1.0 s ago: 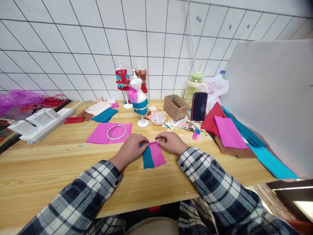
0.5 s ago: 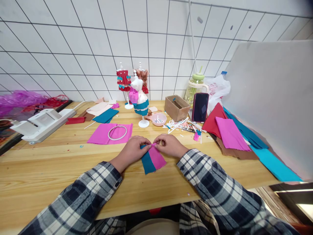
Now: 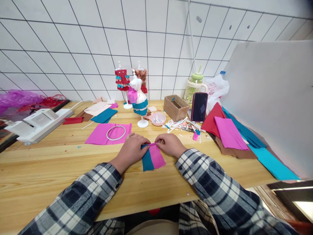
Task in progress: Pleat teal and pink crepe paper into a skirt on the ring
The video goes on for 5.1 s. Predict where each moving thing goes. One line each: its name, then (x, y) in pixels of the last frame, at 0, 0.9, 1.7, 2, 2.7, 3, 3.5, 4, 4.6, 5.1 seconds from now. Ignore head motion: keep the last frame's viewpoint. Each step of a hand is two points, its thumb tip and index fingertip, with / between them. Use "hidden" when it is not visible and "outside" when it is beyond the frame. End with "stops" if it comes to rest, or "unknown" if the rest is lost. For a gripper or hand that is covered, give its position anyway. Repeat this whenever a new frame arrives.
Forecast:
thin white tape ring: (116, 133) (116, 133) (116, 133) (116, 133) (117, 132) (122, 126) (146, 134) (146, 134) (145, 138) (150, 139)
left hand: (149, 146)/(150, 145) (148, 145)/(150, 144) (149, 147)/(150, 148) (148, 143)/(149, 142) (115, 139)/(114, 138) (124, 130)/(122, 131) (151, 146)/(152, 143) (148, 147)/(152, 146) (151, 149)/(151, 150) (145, 146)/(148, 152)
right hand: (158, 144)/(156, 144) (156, 145)/(154, 141) (157, 146)/(155, 146) (158, 141)/(155, 139) (161, 138)/(157, 138) (159, 138)/(156, 135) (151, 142)/(152, 133) (152, 143)/(153, 132) (153, 142)/(151, 137) (152, 142)/(148, 140)

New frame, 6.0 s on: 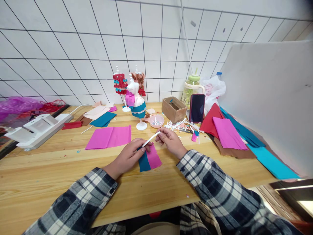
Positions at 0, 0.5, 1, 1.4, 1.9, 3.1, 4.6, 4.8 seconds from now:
thin white tape ring: (151, 140) (151, 139) (150, 142) (152, 141) (149, 145) (148, 144) (143, 141) (142, 141)
left hand: (146, 148)/(151, 148) (146, 151)/(152, 147) (148, 155)/(155, 150) (147, 153)/(154, 149) (145, 153)/(150, 153) (144, 151)/(144, 159) (148, 154)/(149, 152) (148, 152)/(148, 150)
right hand: (158, 132)/(156, 134) (159, 132)/(156, 136) (155, 136)/(153, 141) (155, 138)/(152, 136) (154, 141)/(152, 141) (154, 146)/(149, 133) (149, 144)/(150, 137) (149, 144)/(150, 138)

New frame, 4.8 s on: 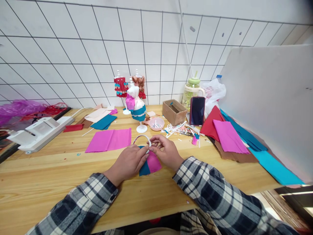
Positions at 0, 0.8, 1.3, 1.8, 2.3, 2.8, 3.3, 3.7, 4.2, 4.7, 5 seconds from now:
thin white tape ring: (142, 145) (140, 146) (142, 147) (119, 139) stops
left hand: (148, 155)/(148, 153) (147, 152)/(145, 156) (139, 149)/(136, 158) (134, 141)/(134, 140) (151, 151)/(151, 156) (148, 154)/(154, 145) (149, 157)/(155, 146) (150, 155)/(154, 149) (145, 150)/(147, 154) (147, 150)/(151, 153) (148, 152)/(151, 155)
right hand: (149, 147)/(150, 142) (150, 147)/(150, 146) (153, 151)/(152, 153) (153, 146)/(154, 146) (153, 147)/(152, 149) (152, 146)/(150, 145) (153, 147)/(151, 145) (153, 147)/(151, 148) (149, 150)/(145, 150) (149, 152)/(146, 150) (149, 152)/(148, 151)

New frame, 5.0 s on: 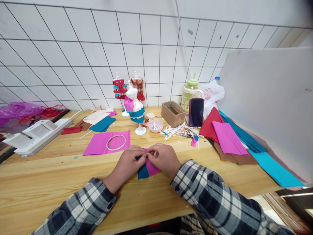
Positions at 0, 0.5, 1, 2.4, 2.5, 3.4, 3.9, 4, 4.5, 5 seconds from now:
teal and pink crepe paper piece: (148, 166) (148, 165) (148, 164) (149, 162) (148, 162) (152, 163) (153, 162) (153, 161) (152, 158) (153, 158)
left hand: (147, 154)/(150, 157) (147, 153)/(151, 154) (144, 153)/(149, 154) (150, 149)/(147, 146) (150, 148)/(148, 147) (152, 148)/(151, 148) (151, 148)/(151, 149) (152, 148)/(152, 148) (150, 146)/(150, 146) (150, 147)/(151, 146)
right hand: (148, 154)/(146, 153) (152, 147)/(150, 147) (158, 142)/(155, 140) (152, 148)/(152, 147) (152, 148)/(152, 147) (154, 148)/(153, 148) (154, 146)/(153, 141) (153, 147)/(153, 145) (155, 145)/(154, 144) (158, 146)/(155, 145)

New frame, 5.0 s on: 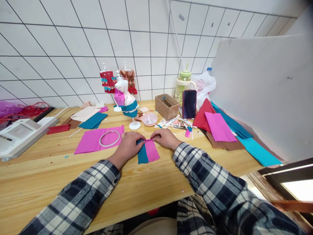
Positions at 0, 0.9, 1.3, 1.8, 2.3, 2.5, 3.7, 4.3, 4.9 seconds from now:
teal and pink crepe paper piece: (148, 152) (145, 154) (145, 126) (145, 140) (144, 139) (145, 139) stops
left hand: (144, 141)/(146, 140) (141, 138)/(141, 139) (128, 129)/(130, 132) (148, 154)/(147, 139) (144, 146)/(143, 146) (144, 146)/(144, 146) (143, 145)/(146, 147) (143, 146)/(146, 145) (143, 143)/(146, 144)
right hand: (153, 140)/(150, 139) (151, 143)/(151, 142) (153, 132)/(153, 132) (150, 149)/(148, 139) (150, 147)/(148, 141) (151, 145)/(151, 144) (151, 143)/(153, 144) (149, 148)/(149, 143) (149, 144)/(150, 142)

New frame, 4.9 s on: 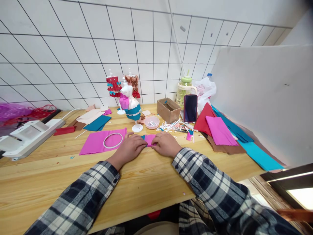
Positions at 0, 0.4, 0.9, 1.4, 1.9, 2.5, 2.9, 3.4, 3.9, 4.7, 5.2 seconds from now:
teal and pink crepe paper piece: (148, 140) (147, 141) (144, 148) (146, 154) (146, 156) (147, 155) (149, 156) (148, 153) (146, 154) stops
thin white tape ring: (113, 140) (113, 140) (113, 140) (113, 140) (113, 140) (113, 140) (113, 140) (113, 140) (113, 140) (143, 138) (136, 146)
left hand: (146, 145)/(148, 146) (146, 144)/(145, 144) (144, 142)/(144, 145) (144, 146)/(144, 148) (147, 147)/(147, 148) (147, 148)/(147, 147) (147, 150)/(149, 152) (145, 145)/(147, 142) (109, 146)/(111, 145) (144, 151)/(147, 147) (144, 155)/(146, 154)
right hand: (152, 147)/(152, 145) (151, 145)/(150, 142) (155, 134)/(150, 138) (151, 147)/(150, 144) (151, 147)/(150, 143) (153, 146)/(152, 146) (157, 148)/(152, 149) (161, 140)/(152, 133) (158, 141)/(153, 141) (144, 147)/(146, 135) (144, 151)/(144, 143)

